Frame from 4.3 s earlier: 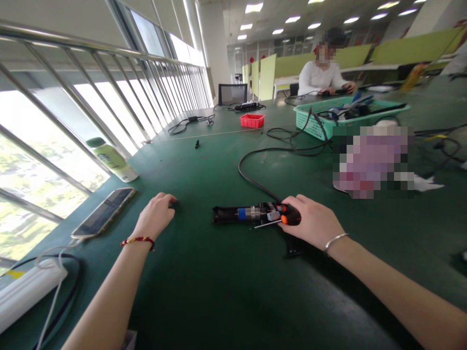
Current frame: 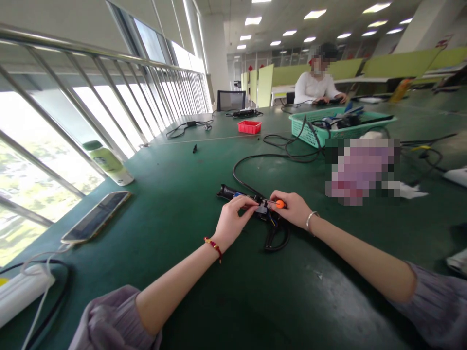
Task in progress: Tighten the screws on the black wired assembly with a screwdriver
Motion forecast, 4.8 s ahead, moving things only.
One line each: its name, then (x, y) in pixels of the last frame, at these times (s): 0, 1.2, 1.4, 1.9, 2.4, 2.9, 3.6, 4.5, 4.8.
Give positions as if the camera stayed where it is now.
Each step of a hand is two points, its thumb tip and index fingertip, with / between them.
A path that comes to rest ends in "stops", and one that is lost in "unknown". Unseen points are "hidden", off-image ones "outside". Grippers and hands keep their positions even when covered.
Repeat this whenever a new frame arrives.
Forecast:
black wired assembly: (255, 204) (254, 203) (254, 204) (253, 208) (253, 208) (253, 209) (243, 208) stops
orange and black screwdriver: (276, 203) (277, 203) (280, 205) (280, 217) (280, 216) (280, 215) (302, 205) (300, 206) (300, 209)
small dark screw: (245, 230) (245, 230) (247, 228) (261, 221) (261, 219) hidden hidden hidden hidden
left hand: (256, 206)/(259, 207) (246, 234)/(248, 226) (248, 228)/(246, 228) (256, 223)/(263, 224) (258, 221)/(262, 223) (250, 215)/(254, 207) (248, 217)/(239, 204) stops
right hand: (269, 205)/(272, 207) (269, 205)/(274, 207) (272, 209)/(274, 210) (274, 219)/(273, 215) (274, 220)/(273, 214) (275, 214)/(272, 206) (312, 201)/(314, 200) (309, 205)/(309, 204) (319, 204)/(309, 209)

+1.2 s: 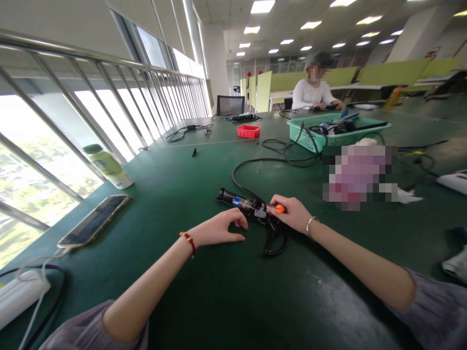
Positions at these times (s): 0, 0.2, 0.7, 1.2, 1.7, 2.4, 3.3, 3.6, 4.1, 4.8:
black wired assembly: (253, 207) (254, 209) (252, 213) (253, 213) (252, 214) (243, 212) stops
orange and black screwdriver: (276, 207) (279, 209) (279, 221) (279, 221) (279, 219) (301, 209) (299, 211) (299, 214) (296, 216) (293, 214)
small dark screw: (245, 234) (246, 232) (260, 226) (261, 223) hidden hidden hidden hidden hidden hidden
left hand: (245, 239)/(247, 231) (247, 232)/(246, 232) (256, 228)/(262, 228) (258, 226)/(262, 228) (250, 220)/(253, 212) (248, 222)/(238, 208) (247, 221)/(239, 209) (246, 222)/(240, 210) (243, 220)/(237, 209) (242, 221)/(238, 208)
right hand: (268, 210)/(273, 211) (271, 213)/(274, 214) (273, 224)/(272, 219) (274, 224)/(272, 219) (274, 218)/(271, 210) (310, 206)/(312, 205) (308, 210)/(307, 209) (317, 208)/(307, 214) (309, 213)/(308, 207) (306, 219)/(307, 208)

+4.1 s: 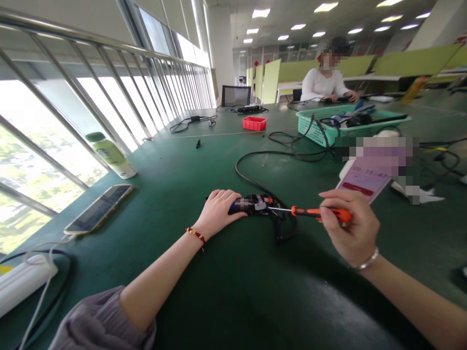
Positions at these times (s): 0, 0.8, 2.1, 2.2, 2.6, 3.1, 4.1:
right hand: (320, 209)/(319, 203) (316, 215)/(319, 204) (313, 219)/(315, 207) (310, 218)/(310, 210) (311, 217)/(312, 207) (309, 218)/(311, 210) (308, 218)/(313, 213)

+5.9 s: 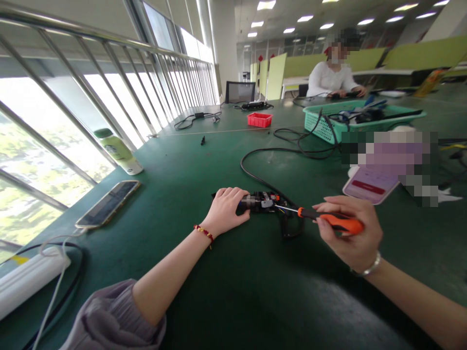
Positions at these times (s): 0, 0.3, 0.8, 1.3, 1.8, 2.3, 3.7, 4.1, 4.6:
right hand: (316, 218)/(325, 207) (317, 215)/(323, 209) (318, 214)/(325, 214) (318, 212)/(328, 217) (319, 211)/(328, 197) (319, 213)/(324, 209) (319, 212)/(325, 208) (318, 212)/(331, 197) (319, 212)/(328, 205)

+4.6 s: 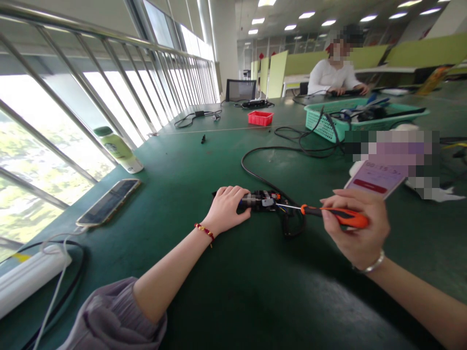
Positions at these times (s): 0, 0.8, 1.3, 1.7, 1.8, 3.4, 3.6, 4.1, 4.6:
orange and black screwdriver: (317, 211) (320, 216) (313, 213) (310, 213) stops
right hand: (321, 211)/(330, 204) (327, 210)/(327, 217) (321, 214)/(322, 214) (317, 214)/(321, 209) (317, 213)/(333, 197) (322, 214)/(331, 199) (322, 216)/(334, 198) (320, 217)/(331, 201) (320, 219)/(330, 203)

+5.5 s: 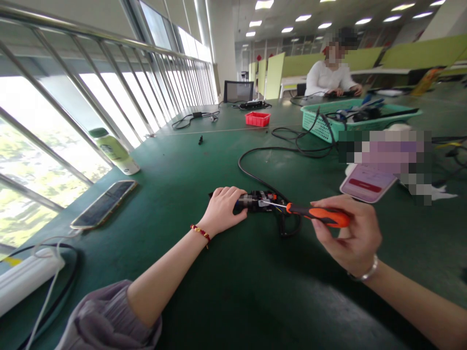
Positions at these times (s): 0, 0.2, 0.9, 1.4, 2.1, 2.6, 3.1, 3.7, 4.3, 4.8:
black wired assembly: (249, 201) (249, 201) (249, 201) (249, 202) (249, 201) (249, 201) (248, 201) (245, 186) (245, 178) (244, 178)
orange and black screwdriver: (301, 211) (303, 215) (301, 211) (302, 207) (303, 217) (303, 216) (302, 216) (285, 175) (272, 155) (272, 161)
left hand: (245, 208)/(247, 197) (246, 209)/(248, 197) (245, 208)/(247, 197) (246, 208)/(247, 197) (246, 208)/(247, 197) (246, 208)/(247, 197) (246, 208)/(247, 197) (241, 193)/(241, 183) (240, 184)/(240, 173) (239, 184)/(239, 174)
right hand: (311, 221)/(323, 205) (311, 219)/(318, 209) (310, 220)/(321, 204) (312, 217)/(323, 200) (309, 222)/(316, 210) (308, 222)/(316, 211) (309, 221)/(314, 212) (288, 167)/(292, 173) (270, 144)/(278, 153) (274, 149)/(281, 155)

